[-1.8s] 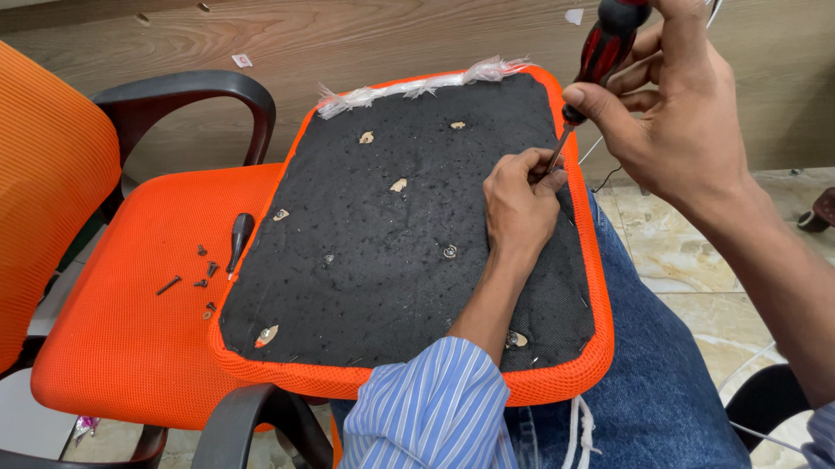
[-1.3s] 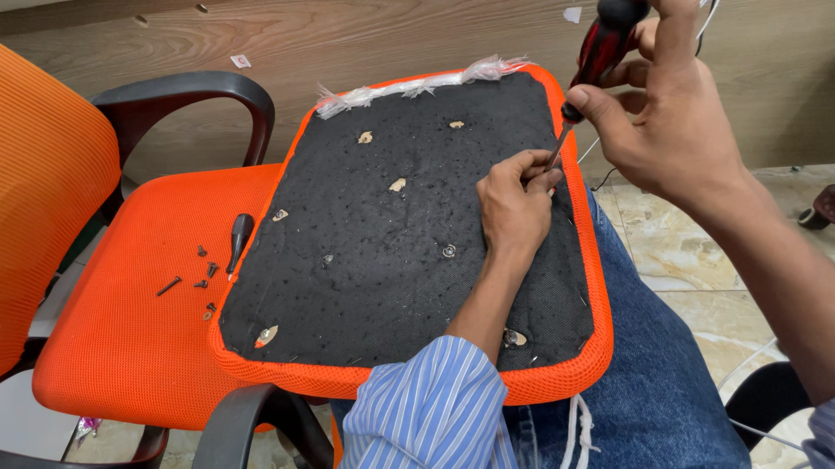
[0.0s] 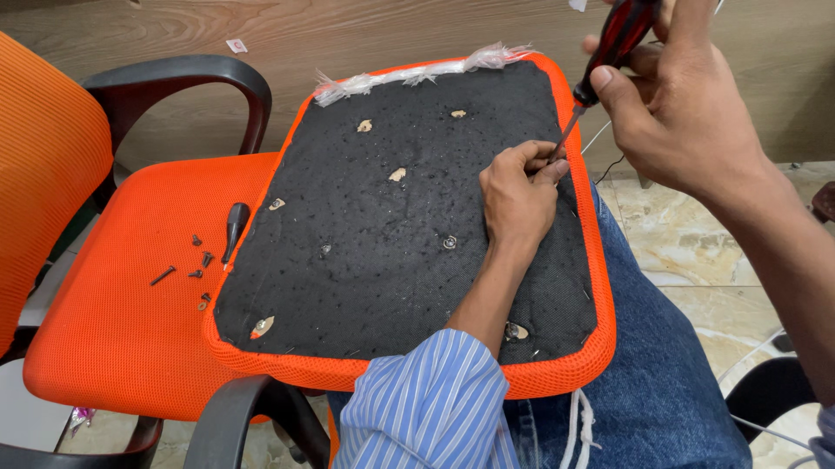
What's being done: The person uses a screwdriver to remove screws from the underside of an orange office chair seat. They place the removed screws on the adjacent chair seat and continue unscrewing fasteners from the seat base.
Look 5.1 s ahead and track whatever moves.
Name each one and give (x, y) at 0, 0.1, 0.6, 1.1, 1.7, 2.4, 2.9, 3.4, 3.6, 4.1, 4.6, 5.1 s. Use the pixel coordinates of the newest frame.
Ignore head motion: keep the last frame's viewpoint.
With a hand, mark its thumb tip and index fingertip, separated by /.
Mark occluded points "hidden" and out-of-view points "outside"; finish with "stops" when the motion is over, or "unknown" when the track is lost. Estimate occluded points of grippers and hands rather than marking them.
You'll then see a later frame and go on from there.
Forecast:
right hand: (602, 69)/outside (598, 78)/outside (581, 76)/outside (568, 87)/(635, 9) (578, 86)/(639, 7) (576, 96)/(639, 2) (592, 82)/(646, 10) (600, 74)/(634, 7) (577, 81)/(630, 15) (596, 68)/(634, 19) (630, 49)/outside (605, 68)/outside

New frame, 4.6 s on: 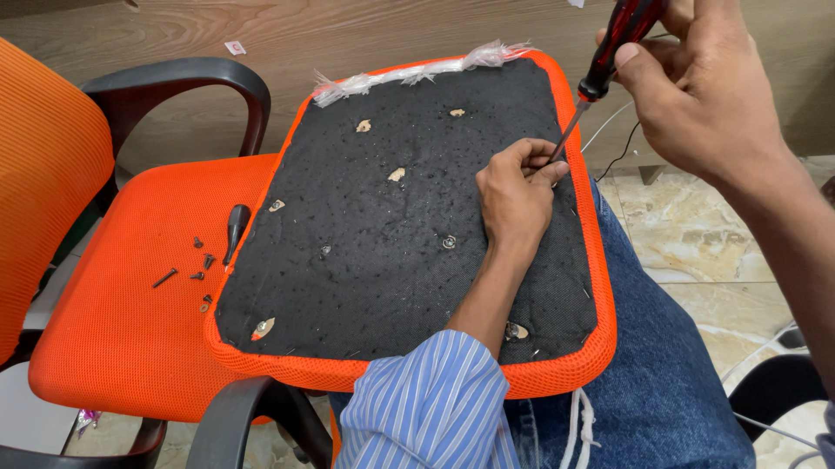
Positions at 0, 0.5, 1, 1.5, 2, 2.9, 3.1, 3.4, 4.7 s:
red and black screwdriver: (598, 76) (593, 72) (597, 70) (584, 75) (596, 73) (588, 77) (591, 77) (595, 72) (580, 81)
right hand: (626, 49)/outside (602, 68)/outside (587, 69)/(646, 7) (604, 75)/outside (582, 73)/(651, 17) (611, 68)/outside (597, 65)/outside (585, 66)/outside (603, 58)/(626, 8)

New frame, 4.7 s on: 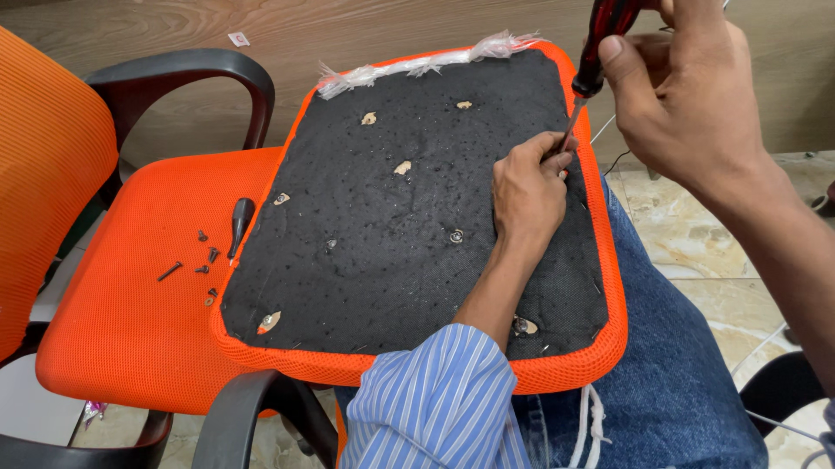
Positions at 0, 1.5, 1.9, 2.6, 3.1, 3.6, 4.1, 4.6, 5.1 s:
right hand: (614, 46)/outside (595, 66)/outside (613, 58)/(659, 14) (594, 70)/(644, 6) (597, 61)/(643, 19) (610, 67)/outside (583, 88)/(656, 8) (582, 81)/outside (596, 87)/(638, 1)

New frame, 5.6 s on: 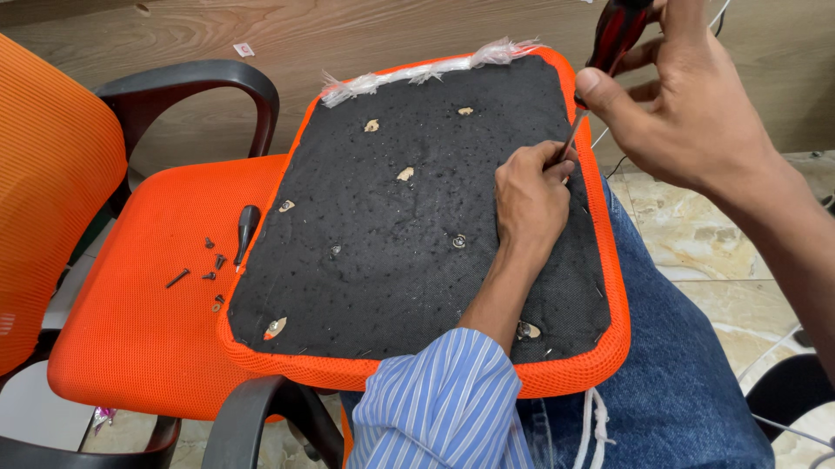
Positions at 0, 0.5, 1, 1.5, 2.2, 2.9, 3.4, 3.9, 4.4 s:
red and black screwdriver: (598, 70) (594, 74) (597, 77) (589, 77) (582, 80) (593, 82) (588, 72) (601, 67) (598, 66)
right hand: (592, 84)/(637, 1) (599, 71)/(650, 16) (622, 41)/(644, 5) (610, 64)/outside (600, 65)/(623, 8) (604, 57)/(628, 9) (604, 62)/outside (617, 63)/outside (597, 82)/outside

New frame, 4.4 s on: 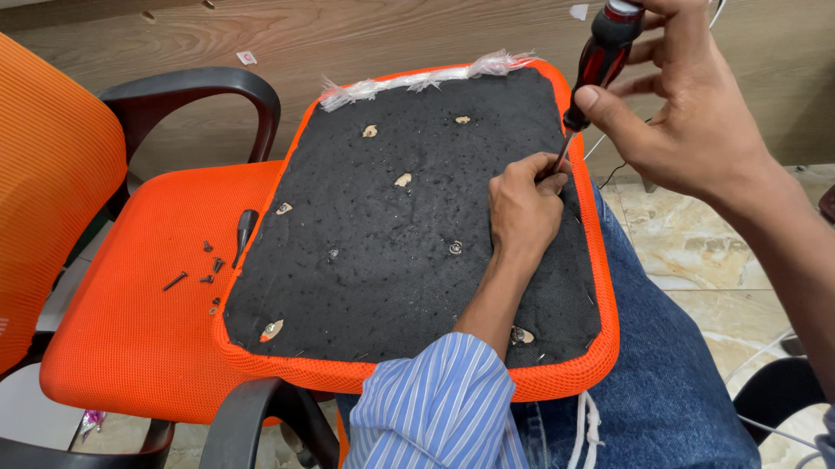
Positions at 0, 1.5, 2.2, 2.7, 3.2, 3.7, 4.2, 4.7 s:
right hand: (589, 98)/(627, 4) (592, 103)/outside (590, 108)/(621, 14) (564, 119)/(632, 0) (571, 114)/(623, 26) (587, 101)/(628, 8) (569, 105)/outside (572, 108)/outside

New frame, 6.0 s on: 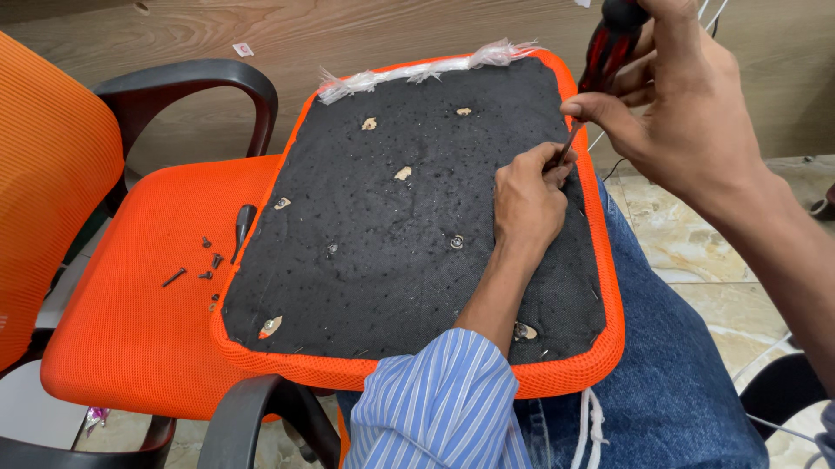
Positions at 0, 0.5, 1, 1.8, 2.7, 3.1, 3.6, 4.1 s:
right hand: (577, 101)/outside (612, 80)/outside (591, 93)/(661, 1) (594, 100)/(633, 7) (590, 94)/outside (583, 88)/(659, 4) (585, 99)/outside (601, 87)/outside

